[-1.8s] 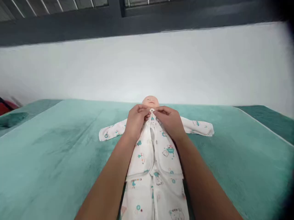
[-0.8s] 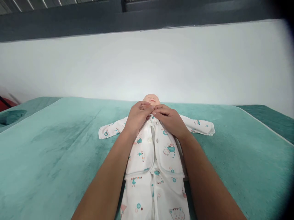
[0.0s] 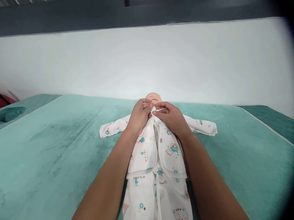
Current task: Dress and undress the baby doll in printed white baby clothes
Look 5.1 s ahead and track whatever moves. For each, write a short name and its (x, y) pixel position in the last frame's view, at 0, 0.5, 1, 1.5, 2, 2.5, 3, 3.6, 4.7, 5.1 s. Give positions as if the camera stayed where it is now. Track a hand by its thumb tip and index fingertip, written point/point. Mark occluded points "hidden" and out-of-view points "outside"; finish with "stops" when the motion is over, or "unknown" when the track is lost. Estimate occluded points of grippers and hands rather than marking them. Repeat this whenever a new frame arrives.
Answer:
left hand: (154, 105)/(153, 102) (155, 104)/(152, 103) (157, 106)/(157, 110) (157, 107)/(156, 107) (156, 106)/(155, 107) (156, 106)/(158, 109) (156, 106)/(156, 111) (156, 105)/(155, 112) (154, 110)/(155, 108) (153, 112)/(155, 108)

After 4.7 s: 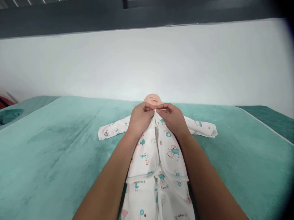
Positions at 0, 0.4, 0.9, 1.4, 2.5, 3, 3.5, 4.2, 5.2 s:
left hand: (154, 112)/(155, 109) (153, 113)/(155, 109) (148, 112)/(157, 108) (147, 120)/(154, 112) (148, 119)/(148, 125) (157, 122)/(155, 125) (157, 124)/(152, 123) (154, 127)/(149, 124) (153, 128)/(154, 129)
right hand: (157, 110)/(158, 109) (159, 111)/(158, 109) (160, 115)/(158, 103) (153, 132)/(156, 129) (160, 124)/(161, 129) (162, 122)/(160, 124) (157, 128)/(156, 125) (158, 128)/(155, 125) (164, 126)/(170, 139)

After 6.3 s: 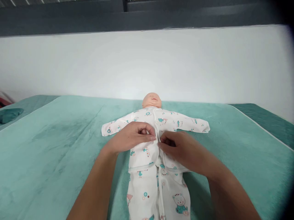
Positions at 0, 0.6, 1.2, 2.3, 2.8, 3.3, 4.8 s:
left hand: (156, 138)/(153, 141) (156, 138)/(154, 137) (159, 140)/(155, 137) (154, 137)/(155, 134) (125, 109)/(129, 115) (133, 117)/(136, 116) (115, 176)/(123, 162)
right hand: (161, 143)/(170, 151) (158, 137)/(163, 148) (157, 144)/(159, 142) (162, 141)/(164, 152) unknown

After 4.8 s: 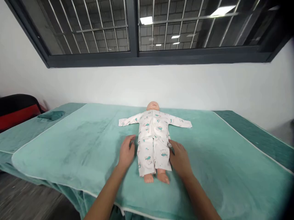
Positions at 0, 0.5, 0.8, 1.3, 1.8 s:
left hand: (132, 143)/(136, 137) (151, 183)/(150, 169) (145, 183)/(147, 177) (137, 136)/(136, 134) (145, 125)/(144, 122)
right hand: (171, 149)/(168, 141) (169, 172)/(165, 169) (176, 184)/(173, 185) (176, 132)/(174, 133) (167, 123)/(162, 123)

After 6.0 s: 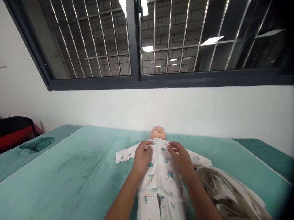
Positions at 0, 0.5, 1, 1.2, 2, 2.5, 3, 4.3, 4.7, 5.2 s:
white printed baby shirt: (159, 165) (160, 164) (161, 164) (161, 165) (160, 165) (162, 167) (163, 165) (138, 163) (129, 166) (137, 173)
crumpled off-white baby garment: (227, 196) (227, 196) (227, 196) (227, 196) (227, 196) (227, 196) (227, 196) (227, 196) (227, 196) (235, 196)
left hand: (149, 148)/(153, 143) (156, 142)/(161, 140) (157, 143)/(161, 141) (158, 147)/(162, 146) (159, 150)/(159, 152) (161, 163)/(165, 163) (161, 165)/(162, 167) (126, 163)/(131, 159) (146, 148)/(151, 143) (138, 150)/(143, 142)
right hand: (169, 146)/(168, 147) (162, 141)/(163, 145) (164, 140)/(164, 139) (165, 142)/(163, 142) (161, 149)/(163, 151) (165, 159)/(168, 162) (165, 154)/(170, 160) (184, 152)/(184, 150) (171, 149)/(168, 143) (178, 147)/(173, 145)

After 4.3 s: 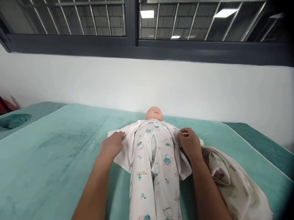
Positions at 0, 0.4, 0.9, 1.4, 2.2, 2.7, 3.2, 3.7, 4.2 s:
white printed baby shirt: (130, 144) (120, 146) (129, 153) (180, 147) (179, 148) (180, 141) (179, 141) (180, 141) (184, 136)
baby doll: (154, 114) (154, 114) (154, 114) (154, 114) (154, 114) (154, 114) (159, 115) (162, 114) (155, 111)
crumpled off-white baby garment: (232, 182) (232, 182) (230, 173) (248, 171) (230, 159) stops
left hand: (117, 143)/(123, 140) (139, 128)/(145, 124) (130, 131)/(136, 123) (129, 129)/(134, 124) (129, 128)/(131, 123) (129, 128)/(131, 124) (127, 129)/(131, 124) (126, 130)/(121, 118) (127, 130)/(126, 127)
right hand: (179, 133)/(179, 131) (167, 129)/(163, 124) (172, 128)/(168, 126) (197, 132)/(195, 131) (173, 125)/(171, 122) (134, 131)/(133, 128) (142, 124)/(139, 125) (143, 122)/(141, 123) (149, 118)/(145, 118)

